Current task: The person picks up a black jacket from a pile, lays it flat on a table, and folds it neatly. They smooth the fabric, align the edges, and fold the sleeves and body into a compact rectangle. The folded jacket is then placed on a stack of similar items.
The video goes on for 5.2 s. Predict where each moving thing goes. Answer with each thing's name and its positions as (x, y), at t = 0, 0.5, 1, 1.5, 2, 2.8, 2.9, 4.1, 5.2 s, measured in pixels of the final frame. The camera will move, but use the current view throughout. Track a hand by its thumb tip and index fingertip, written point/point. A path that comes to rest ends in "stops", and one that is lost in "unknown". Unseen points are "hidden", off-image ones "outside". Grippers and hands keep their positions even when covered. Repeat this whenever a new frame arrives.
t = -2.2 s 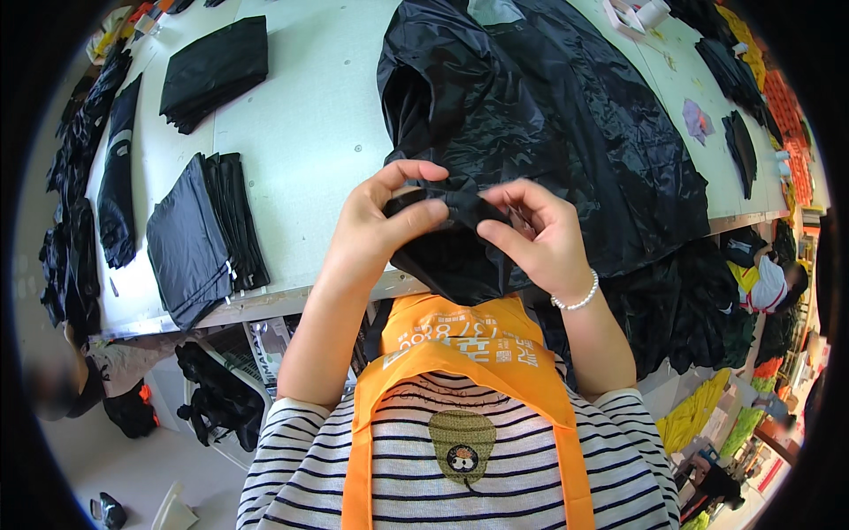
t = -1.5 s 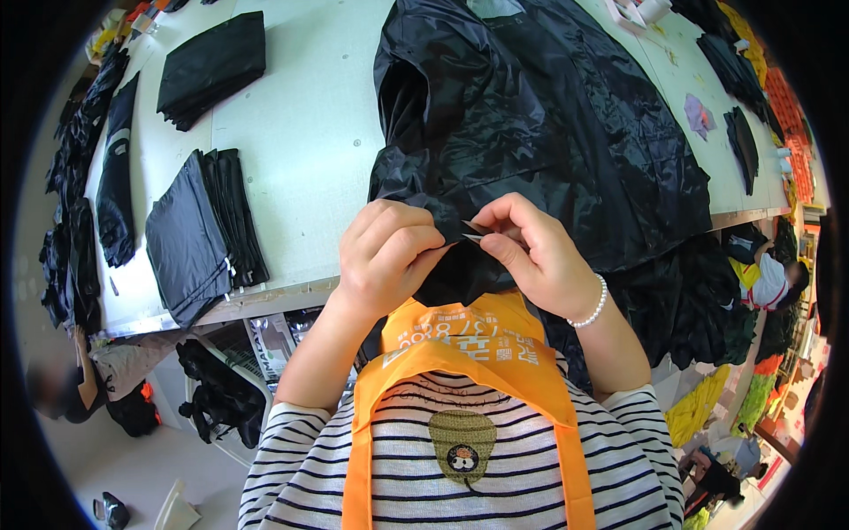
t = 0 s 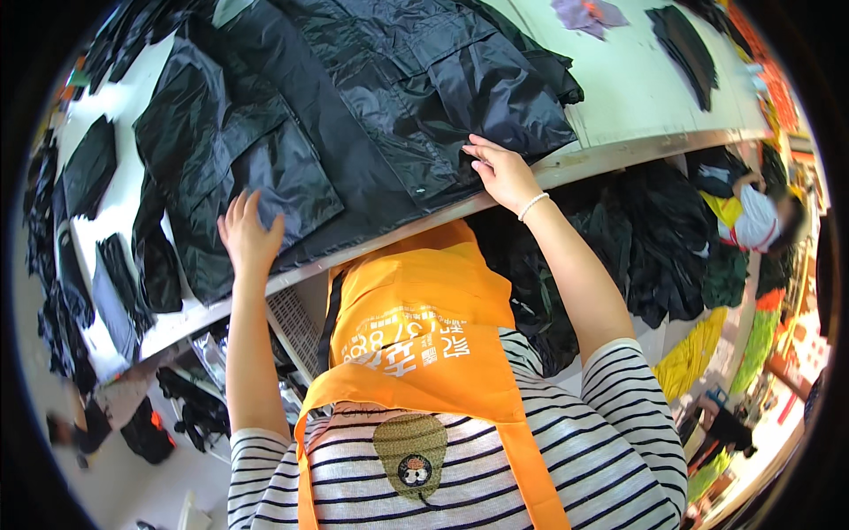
small thread snips: hidden (463, 180) (459, 179) (461, 181) (465, 188) (462, 194) (463, 195) (446, 190) hidden
left hand: (289, 219)/(271, 187) (406, 160)/(404, 144) (434, 190)/(437, 177) (432, 199)/(425, 194) (441, 202)/(449, 209) (433, 206)/(425, 203) (432, 206)/(426, 203) (423, 192)/(421, 190) (376, 266)/(372, 260)
right hand: (476, 163)/(467, 150) (460, 183)/(457, 170) (450, 183)/(452, 178) (450, 189)/(450, 184) (456, 192)/(458, 187) (462, 201)/(464, 189) (462, 201)/(465, 189) (454, 197)/(452, 186) (431, 158)/(442, 161)

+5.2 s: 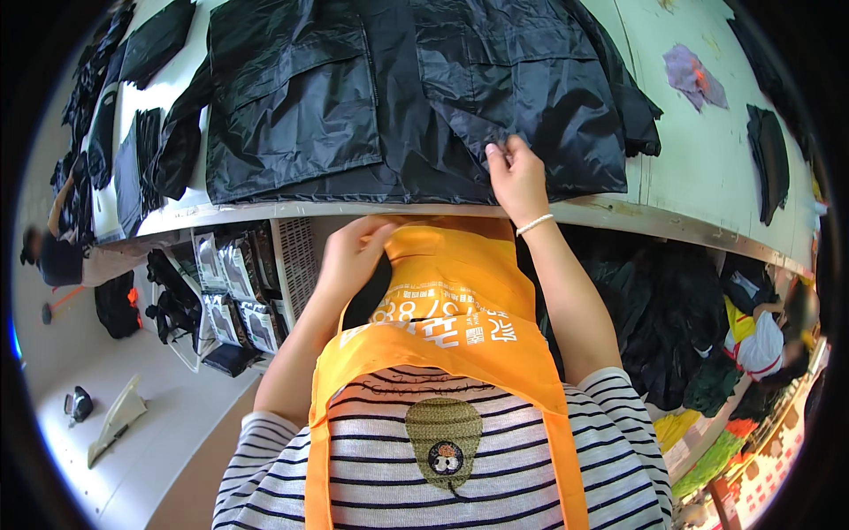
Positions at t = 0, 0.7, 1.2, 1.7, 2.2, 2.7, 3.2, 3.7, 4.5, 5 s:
black jacket: (405, 79) (416, 80) (412, 77) (414, 77) (429, 28) (395, 17) (384, 8) outside outside outside
small thread snips: hidden (530, 167) (515, 164) (534, 155) (562, 103) (586, 57) (558, 33) (539, 44) (576, 27) (572, 30)
left hand: (391, 232)/(389, 224) (491, 170)/(490, 153) (489, 168)/(492, 150) (461, 186)/(458, 170) (484, 134)/(486, 117) (463, 83)/(465, 76) (487, 35)/(494, 43) (501, 12)/(516, 23) (538, 36)/(527, 34) (541, 40)/(529, 37)
right hand: (488, 149)/(496, 156) (523, 175)/(537, 157) (514, 174)/(523, 162) (523, 166)/(540, 150) (647, 85)/(658, 65) (561, 50)/(570, 28) (528, 38)/(530, 39) (542, 29)/(542, 15) (564, 30)/(578, 28) (560, 36)/(572, 30)

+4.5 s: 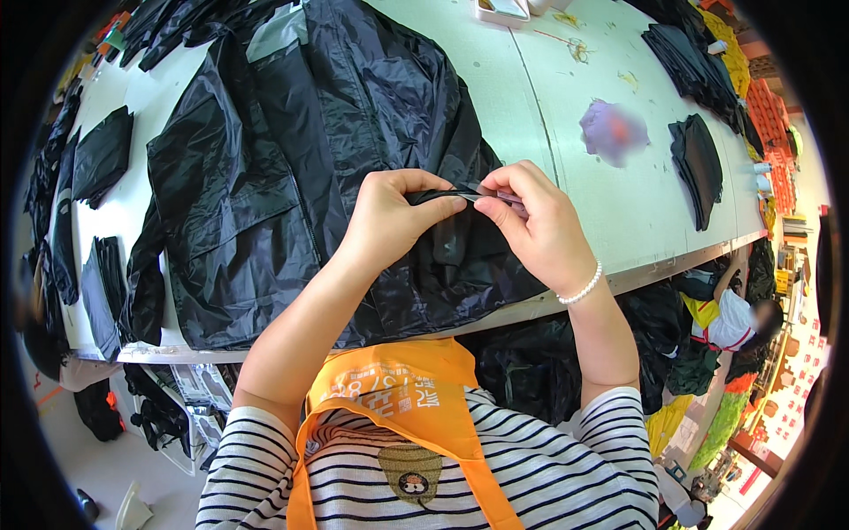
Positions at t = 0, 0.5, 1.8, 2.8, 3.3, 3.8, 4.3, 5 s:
black jacket: (318, 179) (316, 178) (317, 172) (308, 168) (297, 177) (297, 190) (313, 203) (331, 218)
small thread snips: (491, 195) (487, 199) (512, 178) (512, 222) (508, 206) hidden hidden (540, 343)
left hand: (456, 203)/(447, 196) (460, 209)/(449, 199) (454, 213)/(451, 192) (454, 211)/(460, 198) (394, 174)/(381, 157) (421, 226)/(408, 201) (406, 239)/(382, 230) (455, 293)/(460, 286)
right hand: (480, 204)/(494, 193) (476, 212)/(487, 197) (489, 182)/(498, 179) (488, 268)/(475, 209) (459, 205)/(474, 211) (525, 230)/(540, 230) (566, 286)/(581, 294) (522, 322)/(536, 323)

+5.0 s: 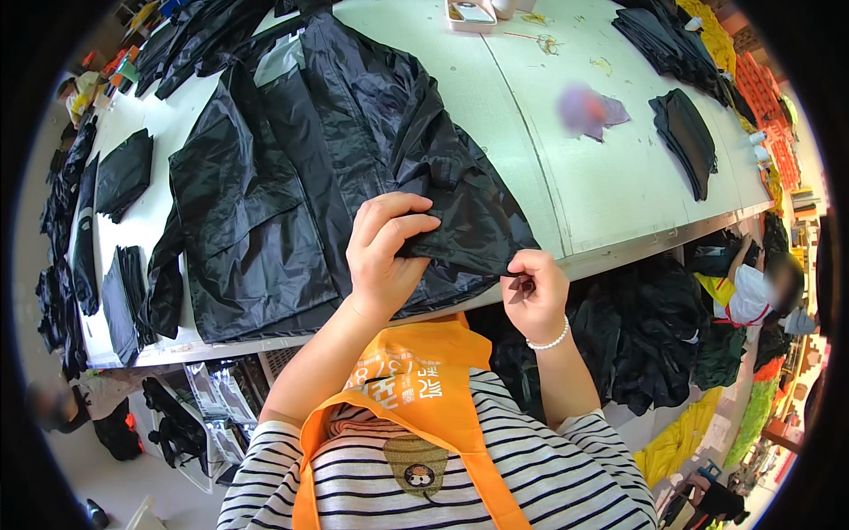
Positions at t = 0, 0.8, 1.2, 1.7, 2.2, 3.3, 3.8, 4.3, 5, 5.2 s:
black jacket: (318, 179) (320, 180) (324, 180) (351, 158) (330, 150) (317, 198) (242, 248) (293, 239) (292, 254) (283, 254)
small thread snips: (520, 284) (498, 241) (503, 244) (572, 191) (595, 172) stops
left hand: (430, 241)/(427, 224) (450, 242)/(447, 230) (452, 248)/(448, 236) (395, 224)/(382, 170) (466, 162)/(466, 132) (314, 274)/(316, 272) (147, 343)/(146, 314) (324, 305)/(323, 318) (324, 305)/(330, 311) (324, 308)/(322, 319)
right hand: (504, 272)/(512, 265) (487, 254)/(499, 237) (478, 266)/(491, 228) (530, 230)/(523, 220) (476, 178)/(473, 141) (385, 266)/(379, 248) (440, 209)/(432, 163) (338, 294)/(335, 304) (324, 344)/(335, 347) (331, 343)/(333, 345)

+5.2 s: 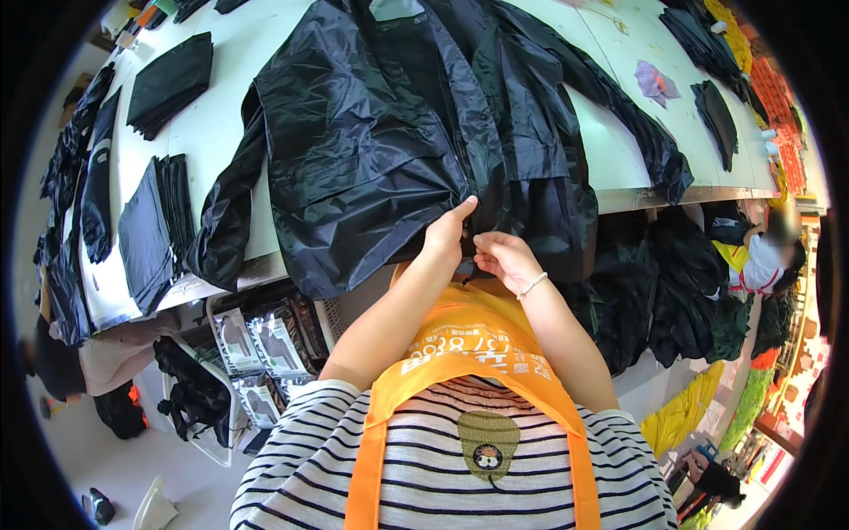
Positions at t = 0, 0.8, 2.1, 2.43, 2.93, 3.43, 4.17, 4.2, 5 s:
black jacket: (431, 139) (432, 152) (411, 140) (418, 155) (429, 150) (418, 147) (408, 125) (407, 112) (397, 100)
left hand: (474, 198)/(472, 209) (455, 226)/(449, 233) (465, 287)/(455, 276) (465, 278)/(451, 269) (469, 285)/(447, 274) (467, 330)/(439, 331) (319, 36)/(321, 47) (325, 32)/(326, 45) (388, 55)/(366, 67)
right hand: (477, 237)/(475, 241) (469, 232)/(468, 233) (464, 262)/(463, 255) (469, 266)/(473, 259) (461, 169)/(454, 160) (400, 25)/(405, 22) outside/(438, 11) (434, 0)/(438, 11) (397, 51)/(396, 48)

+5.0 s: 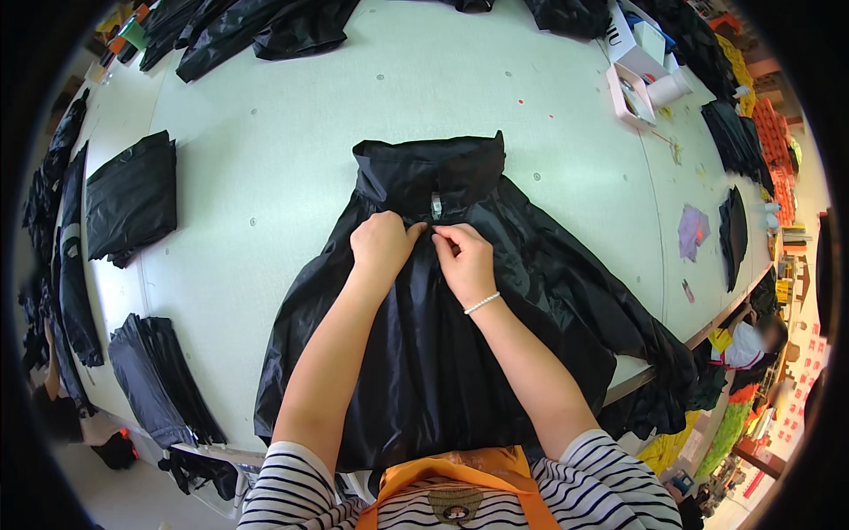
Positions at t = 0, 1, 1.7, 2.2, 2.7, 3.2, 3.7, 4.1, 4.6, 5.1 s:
black jacket: (435, 318) (431, 322) (442, 341) (432, 349) (423, 326) (424, 312) (426, 315) (428, 330) (430, 341) (441, 373)
left hand: (422, 227)/(392, 238) (434, 339)/(413, 353) (442, 376)/(427, 394) (418, 409)/(394, 385) (334, 392)/(302, 365) (369, 319)/(351, 316) (429, 353)/(417, 370) (425, 360)/(424, 376) (413, 461)/(417, 463) (427, 444)/(430, 435)
right hand: (438, 237)/(438, 230) (416, 237)/(425, 233) (450, 391)/(453, 384) (447, 391)/(454, 387) (528, 342)/(553, 314) (491, 280)/(501, 274) (440, 377)/(443, 371) (428, 382)/(442, 377) (444, 391)/(453, 371) (488, 473)/(489, 465)

